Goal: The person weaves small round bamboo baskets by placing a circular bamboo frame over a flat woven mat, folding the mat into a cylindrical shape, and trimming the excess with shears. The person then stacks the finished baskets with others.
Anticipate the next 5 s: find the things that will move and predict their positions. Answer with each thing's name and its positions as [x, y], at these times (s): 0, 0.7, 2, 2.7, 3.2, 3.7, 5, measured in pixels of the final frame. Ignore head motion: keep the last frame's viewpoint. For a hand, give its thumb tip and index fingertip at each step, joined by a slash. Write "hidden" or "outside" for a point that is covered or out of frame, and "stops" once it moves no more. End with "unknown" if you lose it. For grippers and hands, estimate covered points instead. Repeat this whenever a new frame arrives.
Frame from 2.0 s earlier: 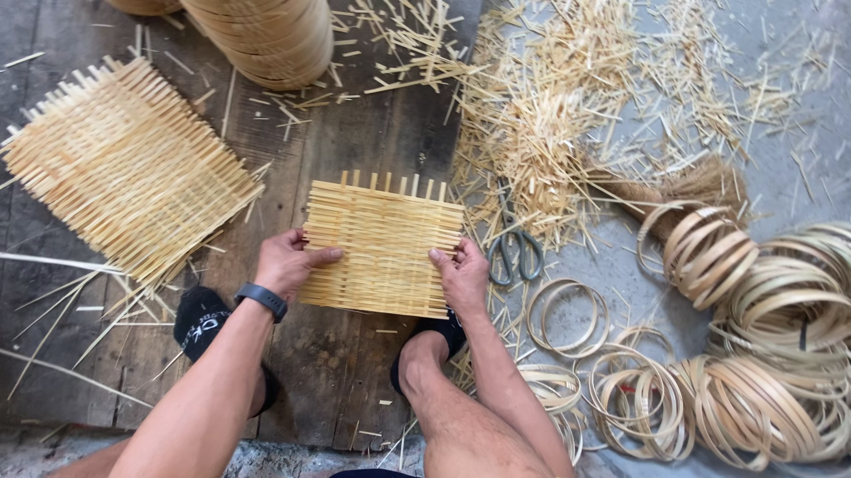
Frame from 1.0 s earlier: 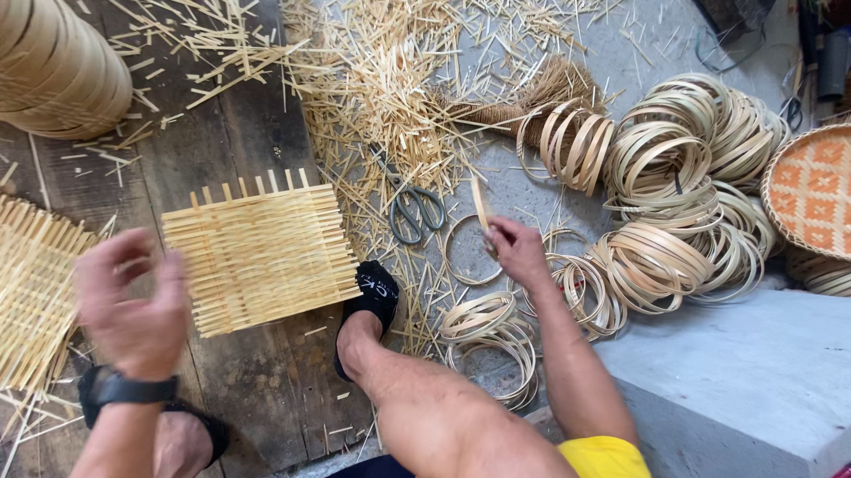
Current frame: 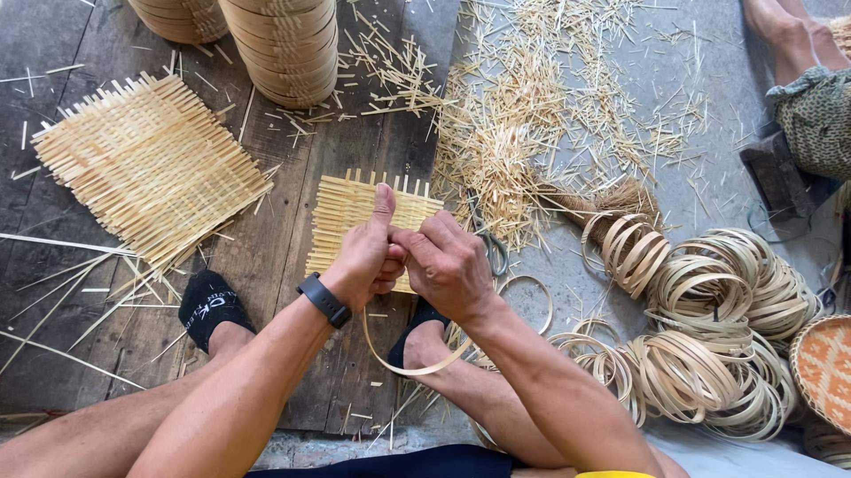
woven bamboo mat (basket base): [348, 215] [348, 215] [348, 215] [348, 215] [348, 215] [348, 215] [375, 237]
bamboo ring frame: [418, 312] [385, 248] [377, 237] stops
left hand: [379, 188]/[380, 250] [334, 195]/[340, 218] [333, 231]/[327, 224] [331, 235]/[324, 225] [334, 229]/[323, 223] [330, 231]/[322, 225] [370, 199]/[362, 214]
right hand: [400, 244]/[394, 231] [443, 195]/[433, 223] [418, 238]/[422, 232] [414, 239]/[418, 234] [412, 237]/[416, 232] [409, 238]/[413, 234] [386, 202]/[393, 224]

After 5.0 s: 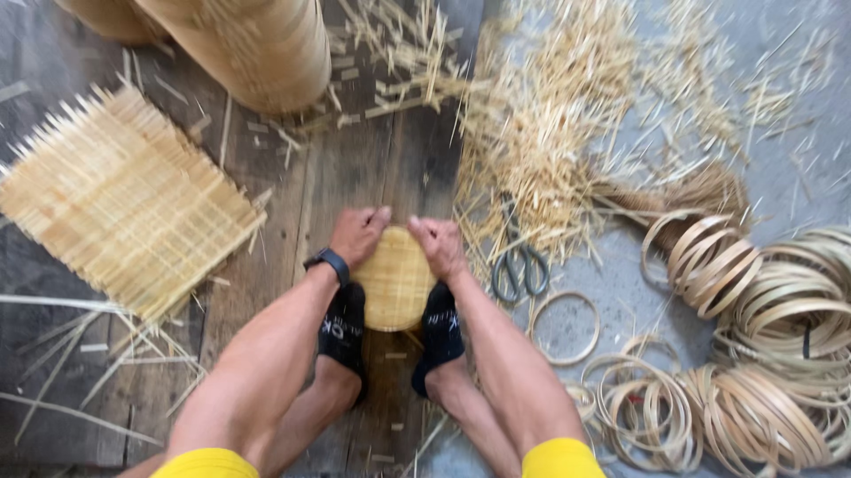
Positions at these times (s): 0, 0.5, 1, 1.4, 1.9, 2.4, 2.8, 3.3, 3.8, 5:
woven bamboo mat (basket base): [394, 276] [402, 303] [421, 257] [422, 254] [377, 236] [377, 227] [377, 227] [375, 231] [381, 237] [386, 253]
bamboo ring frame: [394, 276] [403, 302] [407, 289] [411, 293] [389, 269] [384, 263] [384, 263] [385, 268] [391, 279] [393, 292]
metal shears: [516, 255] [516, 255] [524, 256] [510, 268] [503, 296] [499, 285] [491, 362] [455, 277] stops
round wooden mold with block handle: hidden hidden [406, 286] [412, 293] [390, 266] [382, 261] [382, 261] [388, 270] [394, 279] [396, 293]
left hand: [390, 215]/[381, 231] [425, 265]/[405, 244] [408, 340]/[414, 329] [416, 320]/[444, 260] [412, 274]/[377, 231] [434, 311]/[473, 292] [469, 358]/[482, 355] [411, 296]/[392, 249] [406, 309]/[397, 253] [390, 336]/[423, 295]
right hand: [409, 222]/[418, 245] [493, 267]/[503, 272] [518, 284]/[540, 267] [500, 294]/[514, 277] [481, 322]/[482, 321] [480, 307]/[484, 319] [472, 334]/[483, 321] [463, 302]/[487, 287] [474, 293]/[485, 293] [482, 281]/[491, 278]

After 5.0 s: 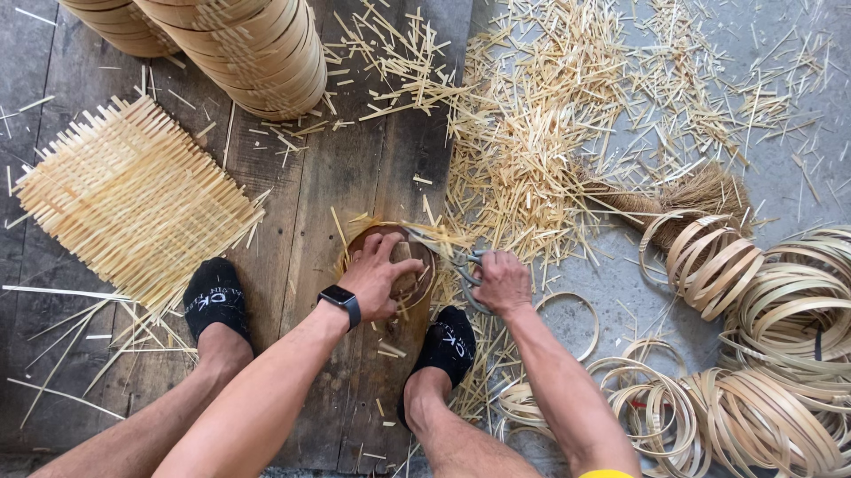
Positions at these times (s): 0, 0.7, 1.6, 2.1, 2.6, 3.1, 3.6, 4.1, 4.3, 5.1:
bamboo ring frame: [391, 267] [392, 276] [386, 275] [381, 276] [383, 281] [386, 286] [381, 287] [392, 294] [396, 298] [402, 268]
metal shears: [460, 260] [456, 256] [445, 253] [449, 256] [452, 264] [448, 256] [503, 225] [520, 237] stops
round wooden mold with block handle: [394, 267] [396, 274] [388, 275] [384, 276] [387, 281] [389, 288] [381, 289] [393, 298] [396, 301] [402, 264]
left hand: [388, 310]/[420, 271] [403, 302]/[401, 238] [400, 302]/[372, 240] [383, 318]/[388, 235] [382, 316]/[407, 253] [394, 319]/[422, 276] [377, 230]/[362, 219] [414, 250]/[405, 251] [403, 242]/[396, 236] [373, 292]/[374, 287]
right hand: [481, 266]/[490, 263] [471, 273]/[486, 260] [465, 267]/[482, 259] [474, 265]/[482, 263] [482, 271]/[488, 269] [464, 277]/[482, 256] [495, 264]/[523, 240] [431, 274]/[437, 277] [432, 280]/[436, 280] [430, 291]/[429, 295]

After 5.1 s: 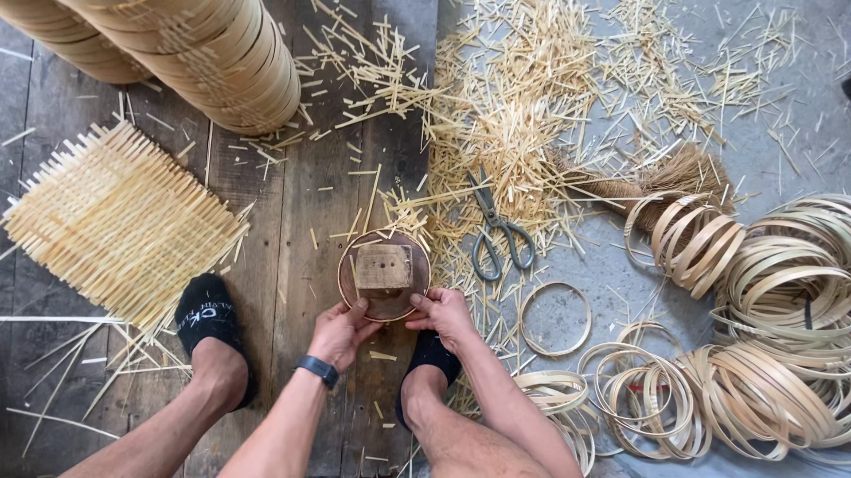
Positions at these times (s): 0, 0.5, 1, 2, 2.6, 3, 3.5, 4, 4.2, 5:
woven bamboo mat (basket base): hidden [383, 265] [356, 277] outside outside outside outside outside outside outside
bamboo ring frame: [384, 275] [384, 268] [356, 277] outside outside outside outside outside outside outside
round wooden mold with block handle: [384, 271] [397, 285] [399, 292] [400, 314] [396, 303] [396, 296] [411, 286] [392, 267] [405, 263] [362, 275]
stack of round bamboo baskets: [213, 60] [213, 60] [213, 60] [213, 60] [213, 60] [213, 60] [213, 60] [213, 60] [213, 60] outside
left hand: [358, 301]/[359, 296] [356, 298]/[351, 281] [334, 248]/[341, 248] outside outside outside outside [127, 146]/[95, 105] [67, 102]/[42, 71] outside
right hand: [414, 296]/[413, 300] [423, 290]/[421, 279] [402, 306]/[419, 268] [408, 328]/[419, 285] [407, 314]/[419, 275] [408, 309]/[417, 271] [398, 269]/[404, 242] [420, 252]/[425, 235] [443, 250]/[449, 240] outside

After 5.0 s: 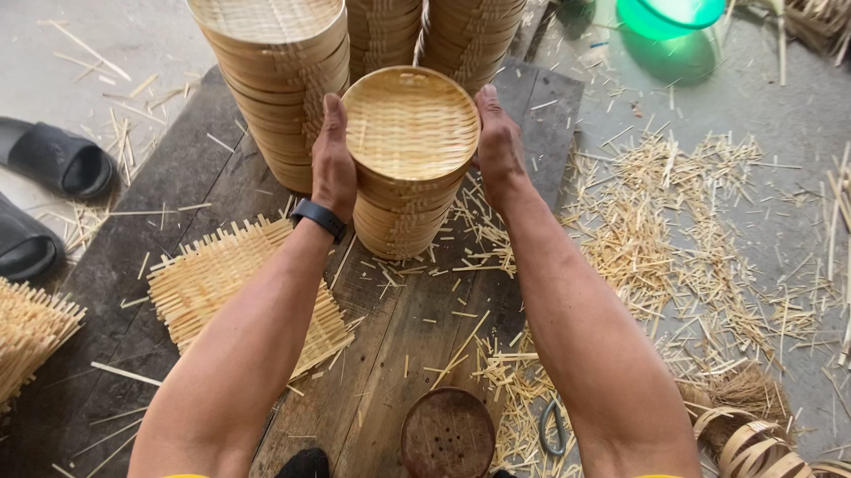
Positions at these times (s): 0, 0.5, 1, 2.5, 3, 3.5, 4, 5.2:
woven bamboo mat (basket base): [410, 123] [411, 129] [419, 47] [419, 47] [419, 47] [419, 47] hidden hidden
bamboo ring frame: [410, 123] [411, 129] [419, 47] [419, 47] [419, 47] [419, 47] hidden hidden
stack of round bamboo baskets: [403, 179] [404, 174] [457, 158] stops
woven bamboo mat: [239, 299] [239, 299] [239, 299] [239, 299] [256, 304] [303, 275] [440, 416] [436, 404]
left hand: [324, 103]/[336, 97] [327, 97]/[345, 102] [409, 274]/[347, 212] [391, 293]/[358, 233] [285, 382]/[277, 320] [297, 304]/[295, 317] [408, 429]/[392, 382] [425, 457]/[419, 452]
right hand: [492, 92]/[476, 94] [484, 126]/[454, 123] [438, 310]/[459, 279] [471, 365]/[476, 325] outside/[609, 457] [506, 451]/[492, 442] [480, 441]/[482, 430] [481, 428]/[486, 418]

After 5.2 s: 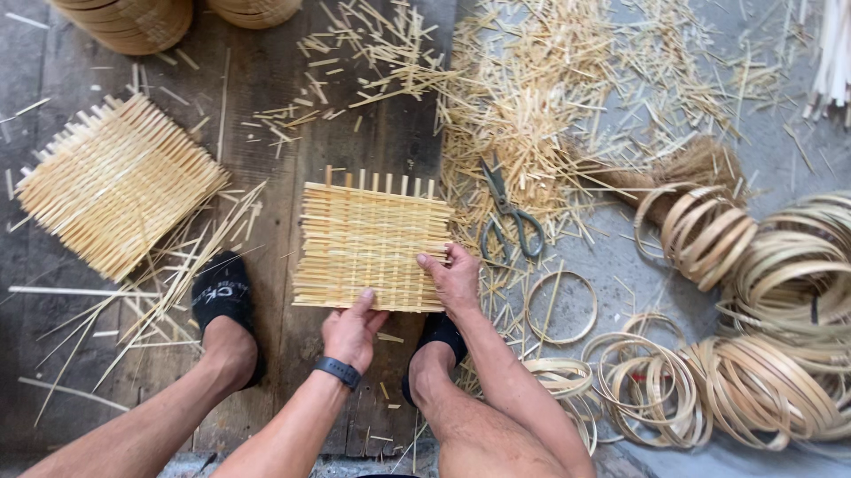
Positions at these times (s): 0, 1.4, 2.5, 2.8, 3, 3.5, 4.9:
bamboo ring frame: [561, 308] [573, 245] [450, 392] [395, 235] [389, 241] [386, 261] [384, 228]
left hand: [369, 294]/[367, 292] [520, 295]/[522, 264] [366, 197]/[381, 281] [293, 173]/[331, 192] [289, 164]/[315, 189] [327, 176]/[315, 210] [338, 219]/[332, 210]
right hand: [419, 257]/[425, 247] [582, 274]/[567, 266] [397, 282]/[397, 275] [491, 196]/[448, 203] [492, 195]/[449, 207] [461, 189]/[463, 236] [431, 224]/[435, 217]

